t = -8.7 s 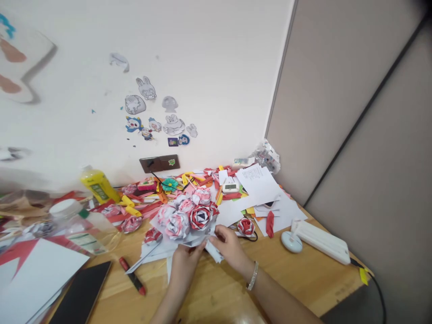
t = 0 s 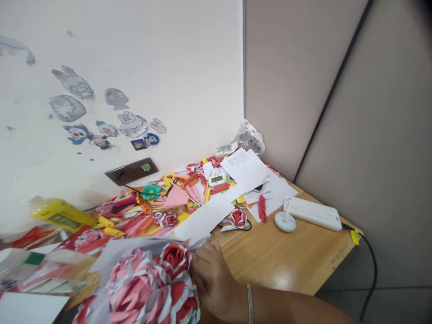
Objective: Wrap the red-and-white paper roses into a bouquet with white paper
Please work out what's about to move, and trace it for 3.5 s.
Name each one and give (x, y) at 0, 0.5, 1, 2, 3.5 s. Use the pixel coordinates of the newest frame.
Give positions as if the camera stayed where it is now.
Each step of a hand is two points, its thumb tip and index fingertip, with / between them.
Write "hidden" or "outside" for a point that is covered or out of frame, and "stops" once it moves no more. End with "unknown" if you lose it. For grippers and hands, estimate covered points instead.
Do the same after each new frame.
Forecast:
red-and-white paper rose bouquet: (145, 286) (148, 265) (166, 238) (184, 222) (178, 229)
right hand: (191, 271)/(183, 272) (196, 256)/(186, 252) (200, 246)/(203, 247) (201, 240)/(204, 245) (201, 244)/(203, 250)

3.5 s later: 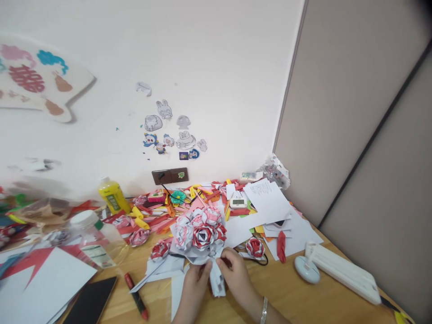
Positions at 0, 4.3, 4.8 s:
red-and-white paper rose bouquet: (200, 237) (197, 238) (200, 246)
left hand: (212, 260)/(214, 260) (221, 270)/(216, 274) (208, 267)/(205, 260)
right hand: (218, 259)/(219, 266) (216, 258)/(218, 263) (217, 264)/(209, 258)

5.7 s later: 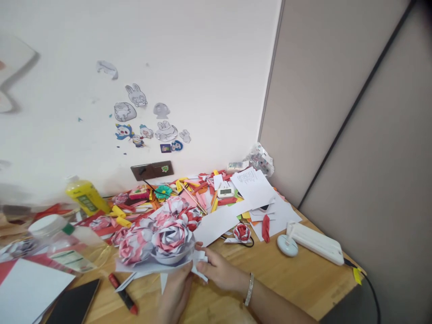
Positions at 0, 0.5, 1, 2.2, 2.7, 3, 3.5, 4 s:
red-and-white paper rose bouquet: (161, 241) (172, 236) (187, 223) (177, 234) (190, 229) (202, 218) (203, 218) (209, 219)
left hand: (192, 258)/(194, 245) (197, 251)/(196, 246) (196, 250)/(192, 235) (194, 263)/(201, 253) (193, 258)/(192, 249) (202, 259)/(196, 243) (206, 252)/(208, 263) (212, 253)/(211, 247)
right hand: (198, 265)/(190, 260) (192, 271)/(189, 251) (201, 257)/(190, 261) (203, 268)/(198, 274) (192, 277)/(190, 254) (207, 247)/(202, 240) (206, 250)/(199, 244) (203, 248)/(197, 248)

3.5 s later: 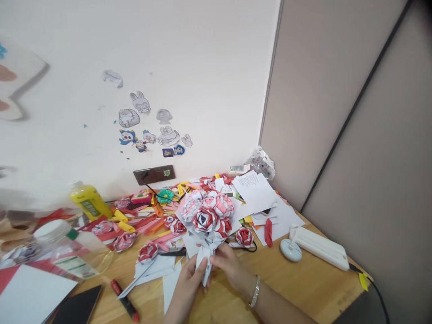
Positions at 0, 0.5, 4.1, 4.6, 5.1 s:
red-and-white paper rose bouquet: (206, 221) (212, 223) (207, 190) stops
long white paper strip: hidden hidden (211, 232) (213, 228) (202, 231)
left hand: (209, 256)/(211, 268) (215, 258)/(214, 251) unknown
right hand: (209, 254)/(202, 248) (206, 252)/(200, 253) (232, 247)/(227, 253) (238, 240)/(228, 231) (282, 198)/(284, 195)

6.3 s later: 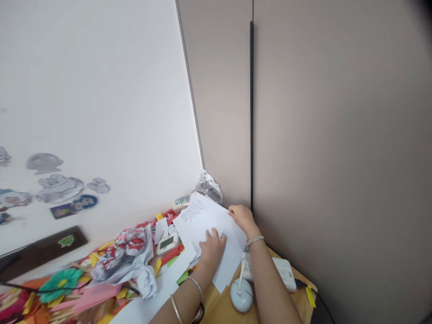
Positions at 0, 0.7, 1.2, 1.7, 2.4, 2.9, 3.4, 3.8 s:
large blank white paper sheet: (229, 236) (226, 195) outside outside outside outside outside outside
right hand: (229, 213)/(230, 215) (256, 186)/(252, 185) (199, 254)/(198, 264) outside outside outside outside/(210, 321) outside

